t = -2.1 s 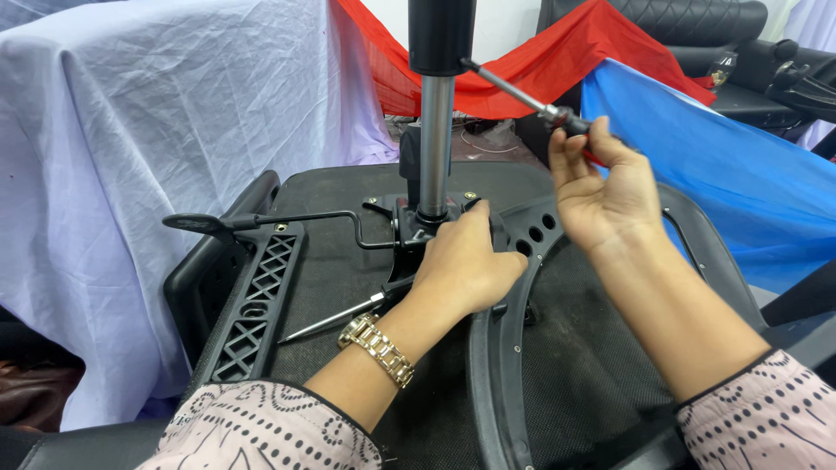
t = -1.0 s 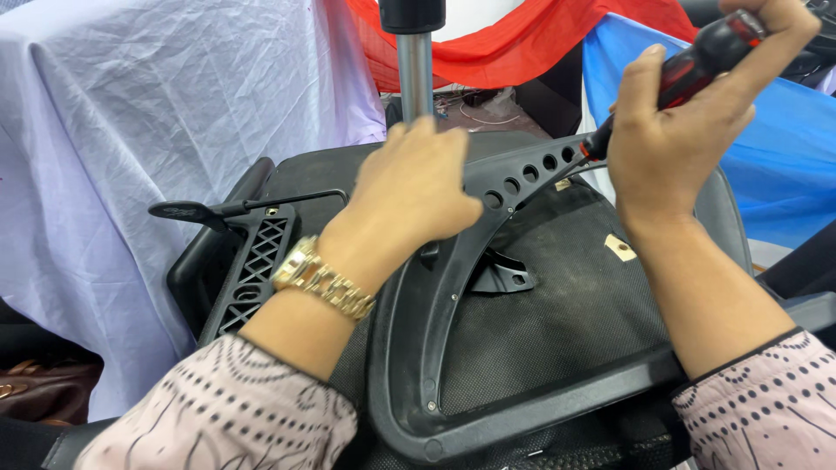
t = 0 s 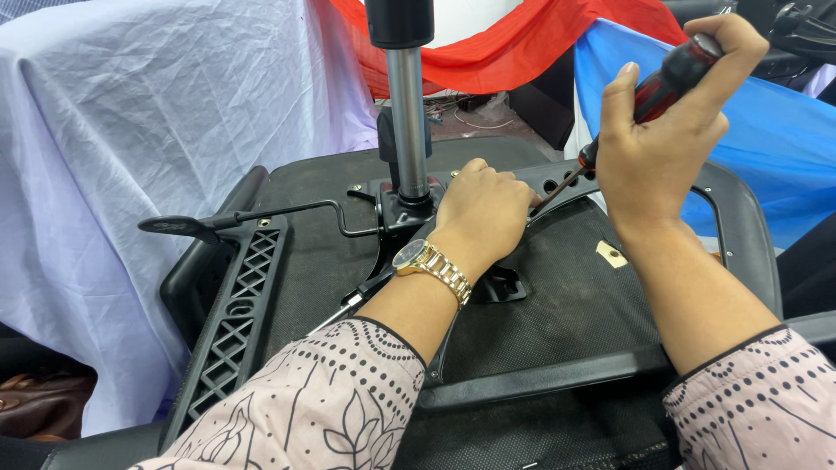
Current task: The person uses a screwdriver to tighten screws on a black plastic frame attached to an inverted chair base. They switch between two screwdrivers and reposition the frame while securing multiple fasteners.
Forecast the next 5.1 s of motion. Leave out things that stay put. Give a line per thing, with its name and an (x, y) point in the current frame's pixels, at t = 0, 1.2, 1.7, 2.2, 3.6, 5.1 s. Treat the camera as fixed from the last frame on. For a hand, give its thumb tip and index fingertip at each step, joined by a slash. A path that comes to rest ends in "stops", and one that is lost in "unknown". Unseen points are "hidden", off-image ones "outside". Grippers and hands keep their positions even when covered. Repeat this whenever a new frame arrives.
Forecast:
red and black screwdriver: (643, 104) (600, 113) (583, 112) (593, 108) (584, 134) (594, 127)
left hand: (513, 204)/(534, 208) (537, 188)/(551, 181) (545, 180)/(556, 173) (556, 179)/(550, 183) (496, 191)/(493, 180) (496, 199)/(493, 183)
right hand: (637, 88)/(689, 51) (614, 80)/(650, 34) (579, 71)/(627, 21) (599, 73)/(638, 8) (575, 108)/(621, 40) (597, 99)/(649, 37)

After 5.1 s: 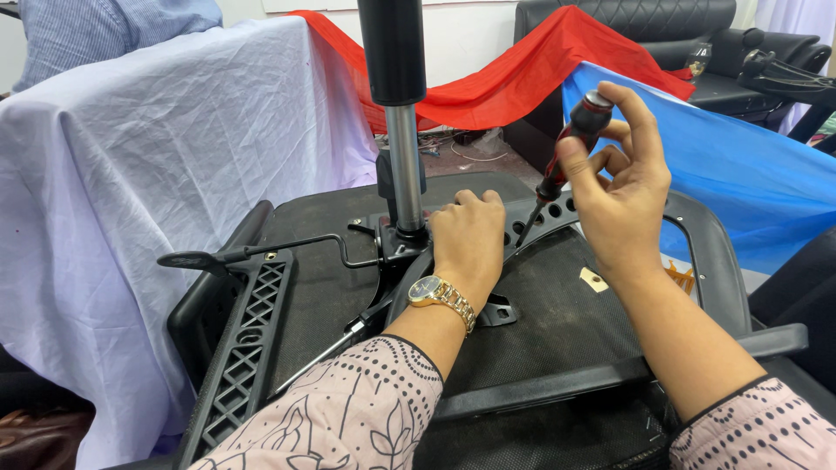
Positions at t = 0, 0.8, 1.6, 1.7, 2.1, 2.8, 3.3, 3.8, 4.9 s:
red and black screwdriver: (559, 167) (578, 163) (570, 168) (572, 168) (568, 175) (580, 168) (572, 172) stops
left hand: (481, 227)/(478, 213) (480, 220)/(478, 212) (478, 221)/(478, 211) (477, 220)/(476, 211) (481, 201)/(473, 191) (475, 224)/(470, 218) (475, 227)/(468, 221) (474, 225)/(468, 219) (465, 216)/(462, 221)
right hand: (560, 143)/(600, 93) (584, 133)/(629, 86) (570, 139)/(616, 94) (581, 138)/(620, 93) (567, 141)/(614, 102) (603, 132)/(638, 94) (588, 141)/(626, 89) (578, 140)/(621, 94) (578, 158)/(623, 117)

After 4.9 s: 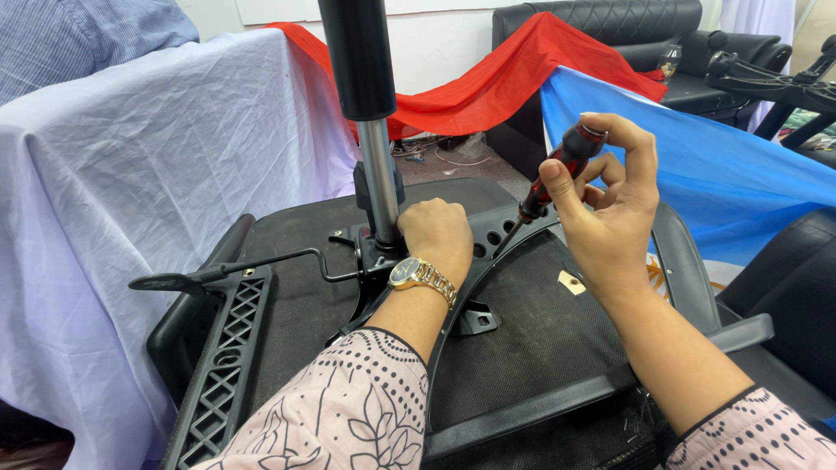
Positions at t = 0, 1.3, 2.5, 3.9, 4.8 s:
left hand: (447, 227)/(444, 232) (472, 245)/(446, 238) (447, 238)/(444, 237) (447, 233)/(446, 235) (448, 230)/(445, 234)
right hand: (548, 172)/(589, 131) (565, 155)/(597, 106) (567, 153)/(602, 107) (549, 165)/(595, 114) (560, 158)/(600, 110)

